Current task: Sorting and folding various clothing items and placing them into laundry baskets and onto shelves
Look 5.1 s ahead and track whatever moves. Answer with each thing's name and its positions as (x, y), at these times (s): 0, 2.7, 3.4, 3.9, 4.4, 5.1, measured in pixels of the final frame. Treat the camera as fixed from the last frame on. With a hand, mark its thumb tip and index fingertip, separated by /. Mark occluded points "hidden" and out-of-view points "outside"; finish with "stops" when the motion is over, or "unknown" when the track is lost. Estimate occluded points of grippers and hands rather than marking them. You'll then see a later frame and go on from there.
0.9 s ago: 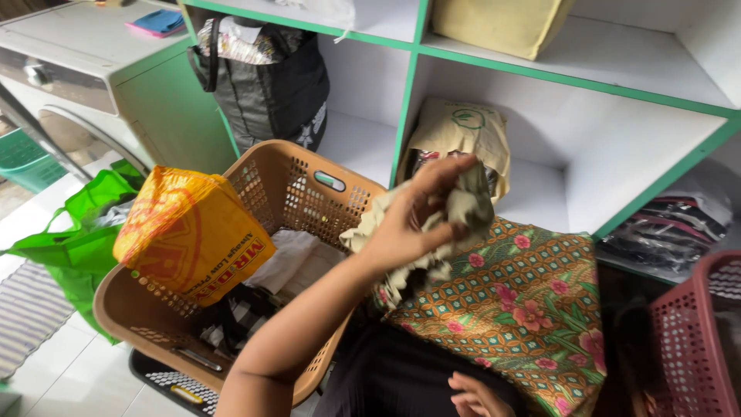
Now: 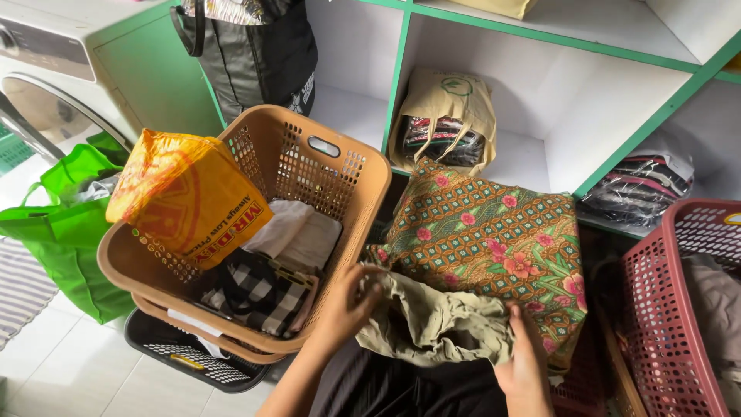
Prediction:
olive green shorts: (434, 324) (400, 334) (410, 332) (429, 345) (426, 328) (434, 351)
left hand: (379, 289)/(383, 274) (412, 335)/(404, 323) (457, 344)/(459, 332) (424, 315)/(421, 293) (443, 363)/(435, 334) (422, 307)/(425, 307)
right hand: (517, 312)/(502, 306) (470, 358)/(466, 379) (454, 336)/(467, 329) (467, 379)/(469, 355) unknown

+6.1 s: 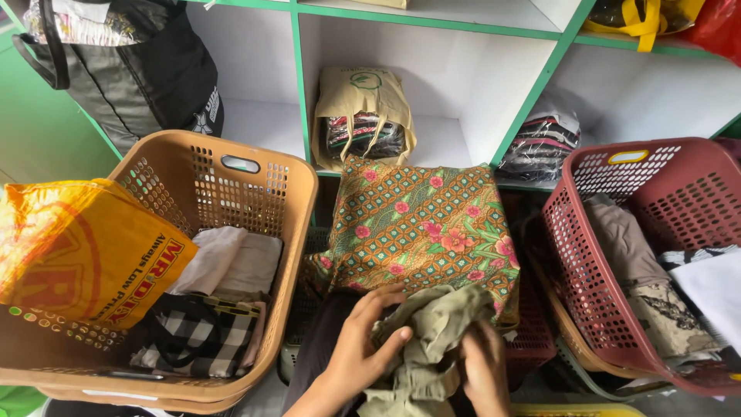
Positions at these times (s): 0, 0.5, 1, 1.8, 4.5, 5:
olive green shorts: (426, 347) (443, 304) (424, 323) (415, 310) (388, 317) (406, 319)
left hand: (410, 336)/(407, 301) (406, 365)/(411, 338) (396, 337)/(391, 311) (345, 290)/(352, 284) (367, 271)/(362, 252) (466, 366)/(484, 365)
right hand: (461, 334)/(457, 317) (488, 301)/(479, 285) (452, 339)/(447, 309) (519, 330)/(515, 323) unknown

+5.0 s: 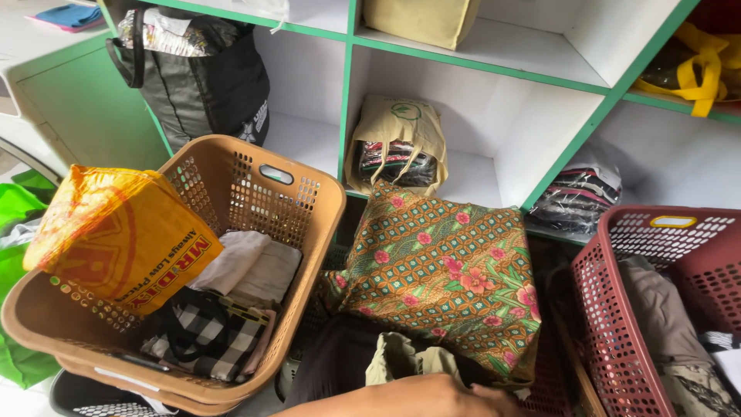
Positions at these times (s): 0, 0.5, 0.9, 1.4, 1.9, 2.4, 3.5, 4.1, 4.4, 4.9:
olive green shorts: (411, 364) (416, 406) (431, 364) (443, 363) (429, 359) (507, 331) (478, 286) (559, 257) (526, 219) (461, 269)
left hand: outside (427, 399)/(436, 383) (405, 319)/(414, 288) (409, 270)/(404, 271) (396, 289)/(389, 268) (413, 404)/(445, 409) (435, 205)/(443, 198) (524, 164)/(528, 159) (469, 181)/(475, 176) (377, 283)/(403, 257)

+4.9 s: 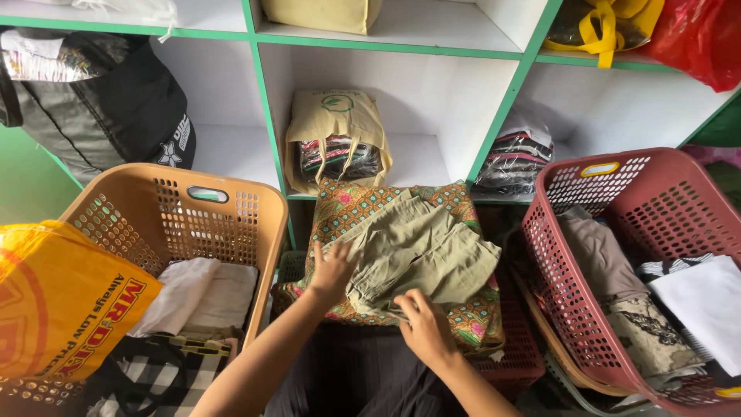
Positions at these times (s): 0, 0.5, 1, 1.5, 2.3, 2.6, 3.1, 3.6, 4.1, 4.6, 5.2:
olive green shorts: (417, 253) (413, 245) (419, 285) (412, 257) (377, 294) (389, 305) (463, 322) (501, 343) (508, 324) (523, 343) (505, 338)
left hand: (338, 283)/(360, 251) (393, 296)/(401, 278) (418, 246)/(414, 215) (393, 216)/(429, 169) (376, 222)/(386, 186) (339, 243)/(337, 220) (353, 305)/(367, 291) (406, 380)/(414, 365) outside/(475, 407) (463, 412)/(478, 406) (404, 338)/(405, 331)
right hand: (404, 314)/(396, 302) (434, 317)/(451, 303) (404, 325)/(429, 308) (449, 316)/(471, 303) (424, 326)/(430, 313) (521, 294)/(519, 289) (592, 279)/(589, 267) (600, 266)/(591, 257) (624, 265)/(618, 266) (635, 266)/(629, 264) (660, 287)/(656, 275)

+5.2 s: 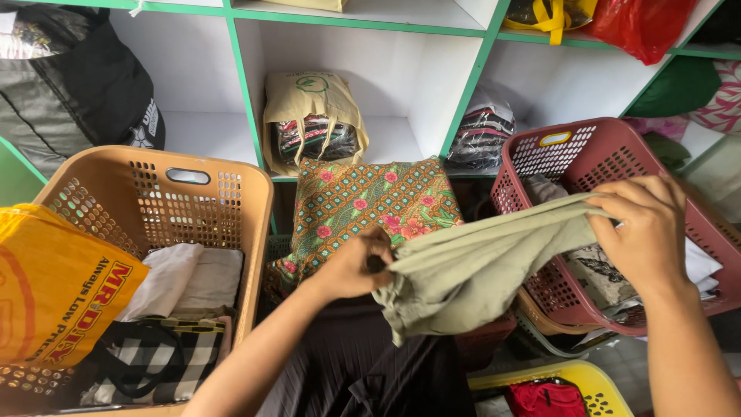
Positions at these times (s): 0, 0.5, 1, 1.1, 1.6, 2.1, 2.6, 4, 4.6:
olive green shorts: (475, 269) (434, 249) (419, 205) (416, 172) (398, 236) (396, 243) (396, 239) (385, 238) (384, 237)
left hand: (388, 280)/(389, 274) (341, 209)/(361, 179) (336, 146)/(344, 129) (331, 131)/(341, 106) (331, 271)/(343, 254) (322, 281)/(334, 260) (330, 228)/(321, 213) (374, 234)/(367, 213) (372, 235)/(366, 213)
right hand: (593, 213)/(590, 203) (549, 225)/(547, 214) (513, 168)/(514, 150) (521, 158)/(522, 147) (469, 282)/(465, 277) (472, 292)/(472, 287) (459, 228)/(461, 225) (392, 224)/(400, 211) (402, 218)/(413, 204)

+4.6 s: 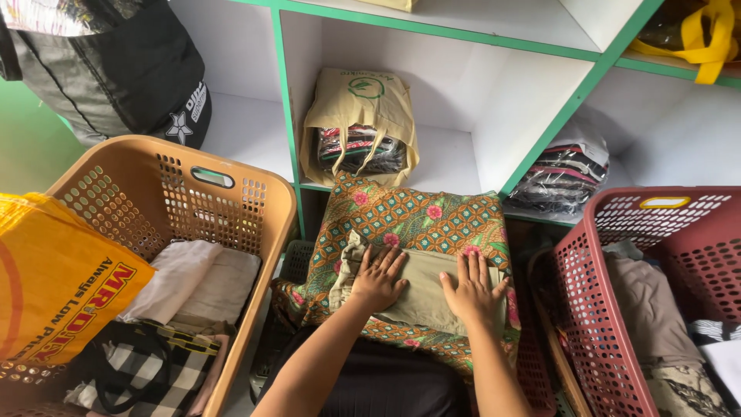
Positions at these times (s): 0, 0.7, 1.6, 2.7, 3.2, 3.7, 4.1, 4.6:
olive green shorts: (419, 287) (411, 281) (409, 287) (417, 288) (382, 279) (362, 272) stops
left hand: (405, 282)/(403, 254) (441, 299)/(438, 274) (328, 337)/(333, 323) (333, 321)/(328, 298) (329, 321)/(332, 296) (324, 314)/(335, 303) (336, 301)/(330, 301) (337, 304)/(341, 306)
right hand: (445, 272)/(461, 255) (446, 269)/(460, 252) (463, 266)/(501, 245) (483, 315)/(485, 325) (405, 275)/(415, 271) (332, 303)/(340, 296) (344, 279)/(364, 247) (342, 285)/(357, 254)

